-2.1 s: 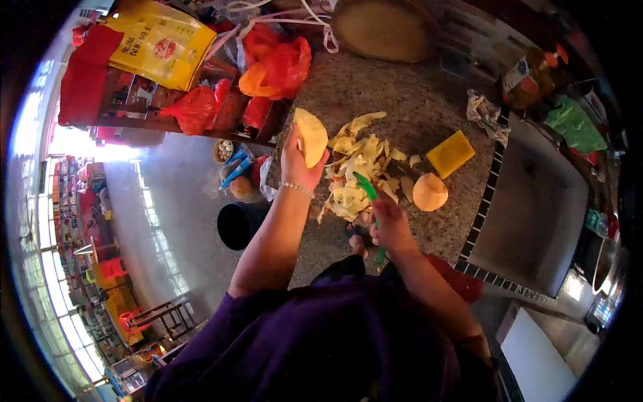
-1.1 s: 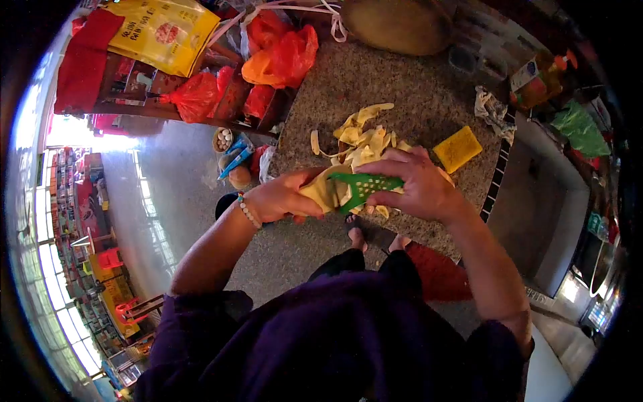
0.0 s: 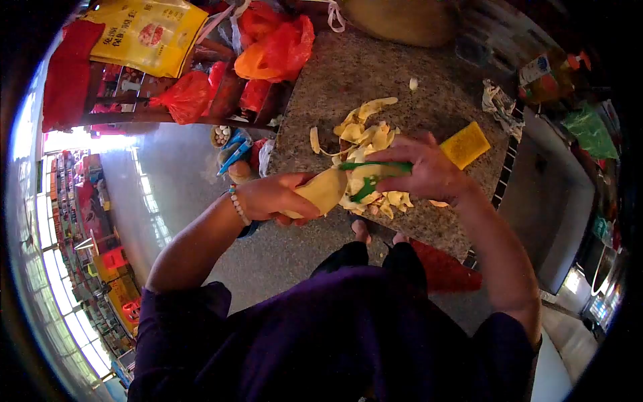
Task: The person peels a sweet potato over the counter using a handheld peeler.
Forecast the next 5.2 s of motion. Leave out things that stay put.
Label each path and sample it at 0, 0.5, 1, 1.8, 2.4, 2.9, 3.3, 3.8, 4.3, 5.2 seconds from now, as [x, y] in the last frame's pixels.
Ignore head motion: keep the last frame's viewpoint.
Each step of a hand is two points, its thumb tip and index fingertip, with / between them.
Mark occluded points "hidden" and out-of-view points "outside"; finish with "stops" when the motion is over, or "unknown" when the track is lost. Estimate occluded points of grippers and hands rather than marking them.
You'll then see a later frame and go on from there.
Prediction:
peeled yellow sweet potato: [321, 192] [329, 190] [328, 185] [327, 179] [315, 194] [329, 198] [332, 188] [329, 148] [336, 140] [347, 145]
green handheld peeler: [375, 174] [389, 166] [398, 162] [422, 152] [405, 164] [402, 158] [392, 152] [369, 162] [358, 158] [372, 171]
left hand: [317, 215]/[327, 197] [328, 214]/[333, 193] [325, 210]/[331, 184] [325, 193]/[329, 165] [316, 223]/[325, 188] [325, 221]/[330, 181] [327, 203]/[334, 174] [299, 118]/[327, 117] [317, 105]/[334, 114] [342, 114]/[354, 124]
right hand: [381, 194]/[372, 162] [396, 187]/[385, 158] [400, 180]/[394, 155] [423, 165]/[418, 138] [408, 175]/[398, 149] [398, 181]/[384, 156] [389, 181]/[385, 144] [345, 177]/[355, 156] [365, 178]/[364, 139] [371, 179]/[376, 153]

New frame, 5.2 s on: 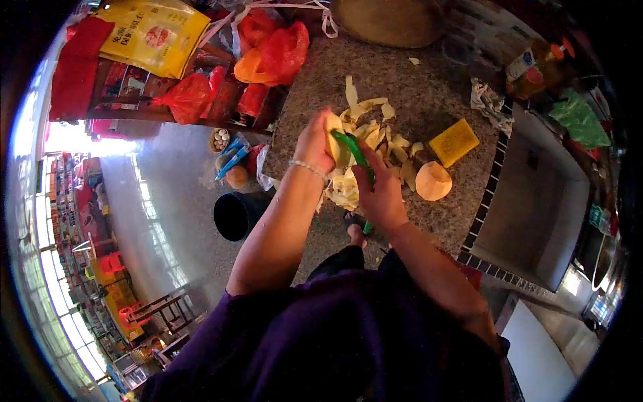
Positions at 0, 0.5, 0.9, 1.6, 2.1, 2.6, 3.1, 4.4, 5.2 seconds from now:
peeled yellow sweet potato: [337, 140] [317, 125] [344, 148] [340, 146] [331, 138] [332, 134] [344, 149] [306, 115] [333, 130]
green handheld peeler: [360, 161] [385, 195] [366, 165] [367, 160] [366, 212] [385, 190] [359, 159] [381, 190] [359, 179]
left hand: [332, 110]/[344, 120] [308, 94]/[319, 102] [337, 112]/[347, 122] [333, 114]/[343, 122] [322, 110]/[330, 117] [312, 106]/[338, 111] [335, 117]/[344, 122] [295, 93]/[300, 94] [333, 115]/[326, 109]
right hand: [358, 168]/[363, 144] [381, 199]/[383, 177] [362, 173]/[368, 150] [364, 172]/[370, 148] [365, 213]/[367, 191] [381, 196]/[385, 168] [357, 171]/[366, 145] [375, 199]/[380, 173] [355, 186]/[365, 166]

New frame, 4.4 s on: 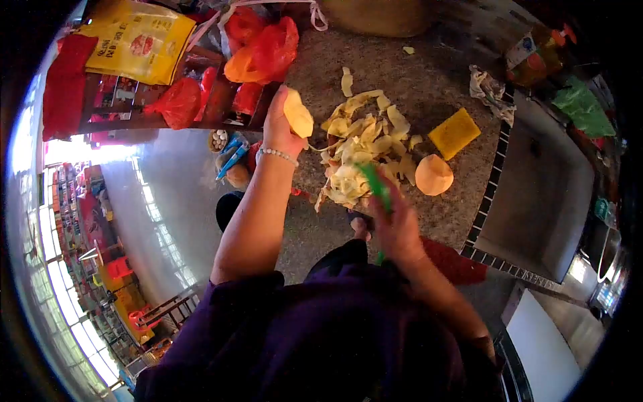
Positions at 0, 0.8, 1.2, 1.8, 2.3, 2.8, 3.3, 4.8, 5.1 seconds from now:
peeled yellow sweet potato: [297, 114] [326, 127] [308, 124] [311, 132] [315, 130] [331, 154] [329, 135] [341, 140] [321, 108]
green handheld peeler: [378, 189] [355, 178] [375, 181] [336, 187] [345, 184] [351, 191] [357, 194] [356, 163] [379, 185]
left hand: [284, 92]/[289, 92] [324, 112]/[318, 106] [289, 103]/[296, 97] [310, 110]/[306, 102] [293, 99]/[311, 99] [324, 122]/[336, 123] [331, 117]/[334, 120] [329, 117]/[333, 115] [317, 76]/[326, 76]
right hand: [371, 200]/[376, 172] [351, 186]/[360, 164] [368, 190]/[374, 170] [339, 192]/[347, 170] [348, 197]/[347, 169] [349, 204]/[356, 171] [355, 212]/[358, 182] [352, 182]/[363, 154] [372, 200]/[378, 175]

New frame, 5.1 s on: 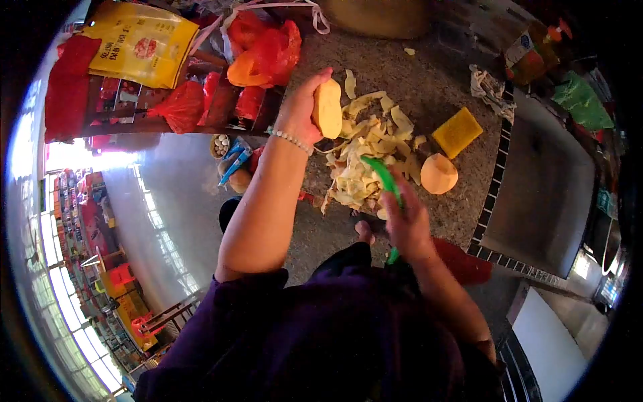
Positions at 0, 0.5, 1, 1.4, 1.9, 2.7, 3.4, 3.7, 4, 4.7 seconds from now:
peeled yellow sweet potato: [328, 109] [346, 134] [353, 150] [367, 137] [345, 142] [322, 111] [344, 125] [352, 137] [332, 131] [340, 200]
green handheld peeler: [387, 184] [368, 162] [371, 196] [389, 171] [388, 201] [377, 154] [370, 156] [381, 159] [410, 168] [385, 170]
left hand: [323, 77]/[331, 77] [344, 104]/[348, 100] [326, 107]/[326, 106] [362, 119]/[360, 135] [340, 118]/[357, 128] [310, 89]/[316, 87] [334, 100]/[337, 94] [350, 110]/[350, 107] [309, 100]/[318, 103] [346, 210]/[348, 171]
right hand: [380, 199]/[385, 174] [367, 173]/[376, 143] [372, 201]/[376, 178] [389, 181]/[392, 165] [386, 212]/[386, 185] [375, 173]/[380, 142] [369, 173]/[381, 138] [380, 178]/[393, 147] [403, 175]/[395, 168] [370, 179]/[367, 172]

